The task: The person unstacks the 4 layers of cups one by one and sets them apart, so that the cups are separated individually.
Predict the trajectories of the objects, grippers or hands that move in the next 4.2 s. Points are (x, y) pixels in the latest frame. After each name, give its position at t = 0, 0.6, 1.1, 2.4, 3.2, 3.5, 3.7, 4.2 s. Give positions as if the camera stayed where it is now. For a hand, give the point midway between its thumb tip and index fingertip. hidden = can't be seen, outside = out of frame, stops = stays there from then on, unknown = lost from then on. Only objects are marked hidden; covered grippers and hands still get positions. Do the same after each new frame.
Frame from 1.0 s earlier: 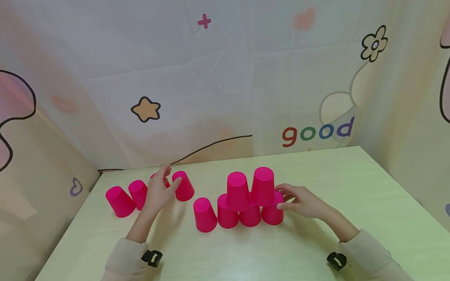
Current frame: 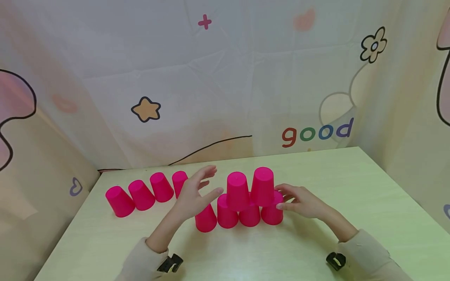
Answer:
pink plastic cup: (238, 191) (238, 191) (231, 190) (176, 184) (165, 194) (167, 197) stops
left hand: (222, 176) (242, 180) (236, 179) (182, 174) (172, 182) stops

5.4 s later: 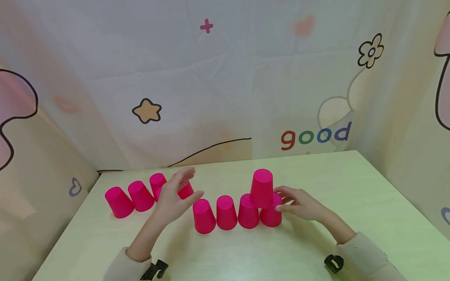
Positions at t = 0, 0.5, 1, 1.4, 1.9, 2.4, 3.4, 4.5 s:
pink plastic cup: (262, 188) (262, 188) (262, 188) (262, 188) (261, 188) (255, 188) (226, 191) (171, 188)
left hand: (203, 178) (225, 177) (247, 175) (259, 176) (264, 180) (258, 179) (229, 183) (177, 180)

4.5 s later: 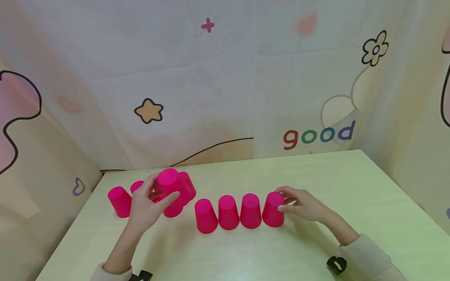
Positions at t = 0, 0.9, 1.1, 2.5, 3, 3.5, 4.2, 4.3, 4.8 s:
pink plastic cup: (173, 188) (140, 186) (141, 188) (150, 205) stops
left hand: (179, 180) (148, 178) (147, 179) (156, 197) (149, 187) (172, 190) (203, 200) (206, 201) (210, 204)

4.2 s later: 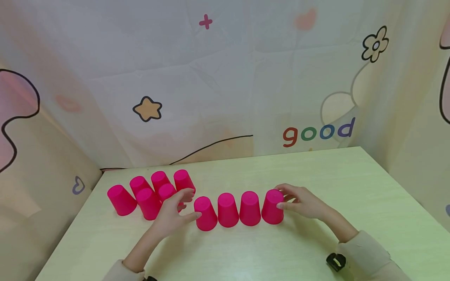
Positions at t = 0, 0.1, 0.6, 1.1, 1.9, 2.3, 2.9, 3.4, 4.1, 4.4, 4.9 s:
pink plastic cup: (205, 213) (205, 213) (206, 214) (195, 217) (166, 226) (145, 227) (126, 217) (127, 214) stops
left hand: (202, 198) (205, 199) (209, 202) (199, 204) (170, 211) (151, 212) (133, 204) (133, 201) (143, 196) (166, 198) (203, 200)

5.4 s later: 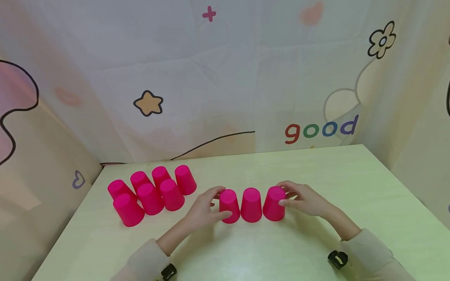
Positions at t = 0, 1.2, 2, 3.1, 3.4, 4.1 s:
pink plastic cup: (229, 206) (197, 205) (162, 211) stops
left hand: (230, 196) (199, 195) (167, 199) (177, 193) (197, 192) (236, 196)

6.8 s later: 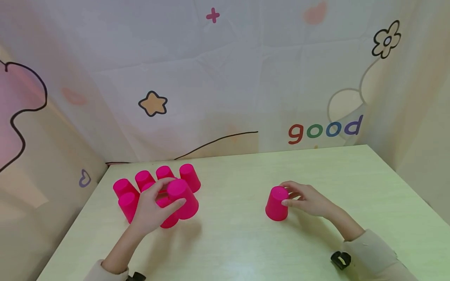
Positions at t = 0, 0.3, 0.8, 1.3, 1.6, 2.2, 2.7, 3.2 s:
pink plastic cup: (183, 198) (165, 194) (129, 191) (130, 207) (136, 215) (142, 222) stops
pink plastic cup: (277, 203) (277, 203) (277, 203) (277, 203) (268, 204) (249, 206) (200, 226) (167, 244)
left hand: (186, 187) (169, 182) (137, 181) (136, 194) (141, 202) (147, 209) stops

